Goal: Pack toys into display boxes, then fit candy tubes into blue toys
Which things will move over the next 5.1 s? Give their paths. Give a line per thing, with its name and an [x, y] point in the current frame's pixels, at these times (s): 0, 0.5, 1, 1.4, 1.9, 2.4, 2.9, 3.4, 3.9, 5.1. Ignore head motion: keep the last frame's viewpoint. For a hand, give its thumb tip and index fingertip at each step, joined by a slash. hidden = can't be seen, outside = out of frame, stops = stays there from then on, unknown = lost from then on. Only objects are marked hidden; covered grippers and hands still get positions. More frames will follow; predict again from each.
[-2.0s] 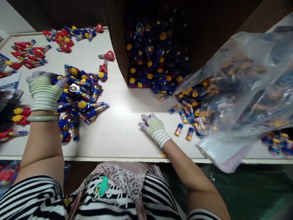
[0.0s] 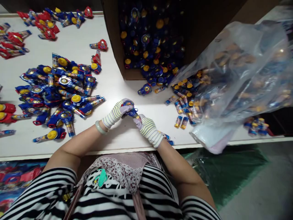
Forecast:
blue toy launcher: [145, 90] [145, 90] [138, 96] [132, 101] [130, 101] [130, 102] [129, 105] [120, 101] hidden hidden
candy tube with yellow cap: [160, 89] [160, 91] [150, 102] [140, 111] [139, 111] [136, 113] [135, 119] [126, 116] hidden hidden
blue toy launcher: hidden hidden hidden [150, 84] [150, 84] [150, 84] [150, 84] [150, 84] [150, 84] [131, 101]
candy tube with yellow cap: [170, 100] [170, 100] [170, 100] [170, 100] [170, 100] [170, 100] [170, 100] [170, 100] [168, 97] [141, 113]
right hand: [133, 117]/[136, 122] [156, 97]/[157, 92] [153, 104]/[154, 102] [140, 114]/[139, 109] [135, 112]/[137, 109] [130, 115]/[134, 115] [134, 111]/[129, 121] [126, 108]/[122, 115] [165, 98]/[168, 95] [137, 112]/[137, 116]

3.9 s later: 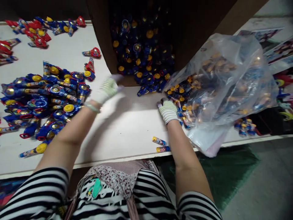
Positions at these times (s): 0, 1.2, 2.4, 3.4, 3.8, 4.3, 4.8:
blue toy launcher: [143, 90] [125, 109] hidden hidden hidden hidden hidden
candy tube with yellow cap: [161, 102] [134, 121] hidden hidden hidden hidden hidden
blue toy launcher: hidden [152, 92] [152, 92] [129, 112] [127, 114] [122, 114] hidden
candy tube with yellow cap: hidden [171, 114] [171, 110] [141, 122] [137, 126] [132, 128] hidden
right hand: [159, 103]/[162, 100] [131, 120]/[131, 123] [168, 111]/[171, 108] [140, 123]/[141, 118] [134, 123]/[135, 127] [126, 123]/[124, 126] [184, 91]/[186, 86]

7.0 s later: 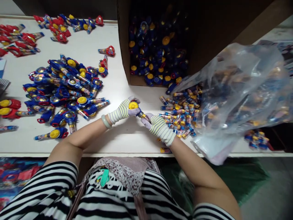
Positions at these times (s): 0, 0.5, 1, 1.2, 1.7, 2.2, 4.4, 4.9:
blue toy launcher: [135, 108] [131, 113] hidden hidden hidden hidden hidden hidden
candy tube with yellow cap: [146, 118] [139, 123] hidden hidden hidden hidden hidden hidden
blue toy launcher: hidden hidden hidden [149, 75] [139, 94] [138, 101] hidden hidden
candy tube with yellow cap: hidden hidden [163, 99] [160, 101] [149, 108] [147, 111] hidden hidden
blue toy launcher: hidden hidden hidden hidden hidden hidden [159, 80] [139, 98]
candy tube with yellow cap: hidden hidden hidden hidden hidden [163, 104] [161, 105] [147, 109]
left hand: [140, 110]/[138, 102] [137, 115]/[137, 108] [117, 77]/[113, 66] [153, 82]/[151, 75] [144, 96]/[141, 90] [144, 101]/[140, 100] [162, 84]/[161, 76] [144, 96]/[141, 92]
right hand: [141, 118]/[143, 119] [133, 122]/[132, 121] [163, 101]/[165, 98] [159, 103]/[160, 102] [148, 110]/[148, 105] [147, 113]/[148, 111] [160, 106]/[161, 103] [144, 111]/[146, 109]

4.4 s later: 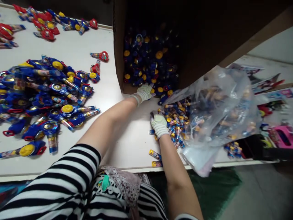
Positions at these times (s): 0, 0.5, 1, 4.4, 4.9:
blue toy launcher: [152, 90] [131, 109] [130, 116] hidden hidden
candy tube with yellow cap: [153, 116] [140, 121] [137, 130] hidden hidden
blue toy launcher: hidden hidden hidden [108, 117] [117, 131]
left hand: [154, 94]/[154, 86] [136, 107]/[134, 102] [138, 119]/[133, 109] [115, 116]/[112, 106] [121, 132]/[117, 126]
right hand: [152, 116]/[153, 112] [136, 122]/[138, 119] [133, 125]/[131, 131] [159, 124]/[157, 122] [153, 134]/[153, 128]

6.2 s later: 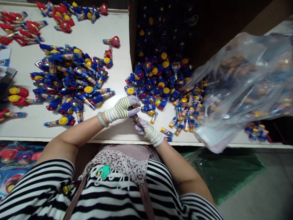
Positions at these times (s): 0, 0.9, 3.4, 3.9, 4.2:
blue toy launcher: hidden hidden [143, 106] [137, 105] [137, 109]
candy tube with yellow cap: hidden hidden [173, 126] [153, 115] [147, 118]
right hand: [138, 115]/[133, 122] [153, 119]/[150, 114] [177, 125]/[173, 121] [151, 116]/[150, 111] [144, 120]/[145, 115]

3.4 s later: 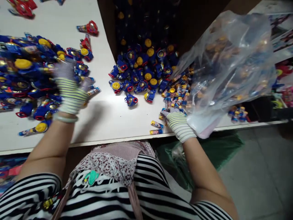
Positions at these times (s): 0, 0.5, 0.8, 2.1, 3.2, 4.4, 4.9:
blue toy launcher: [131, 100] [124, 100] [124, 104] hidden hidden hidden hidden
candy tube with yellow cap: [163, 117] [142, 109] [135, 112] hidden hidden hidden hidden
blue toy launcher: [150, 96] [150, 96] [150, 96] [150, 96] hidden [123, 107] [119, 107]
candy tube with yellow cap: hidden [155, 103] [155, 103] [155, 105] [131, 112] [130, 116] [129, 117]
right hand: [166, 116]/[163, 112] [140, 110]/[139, 105] [132, 115]/[133, 110] [159, 107]/[154, 103] [128, 111]/[129, 112] [125, 115]/[128, 116] [124, 117]/[126, 115]

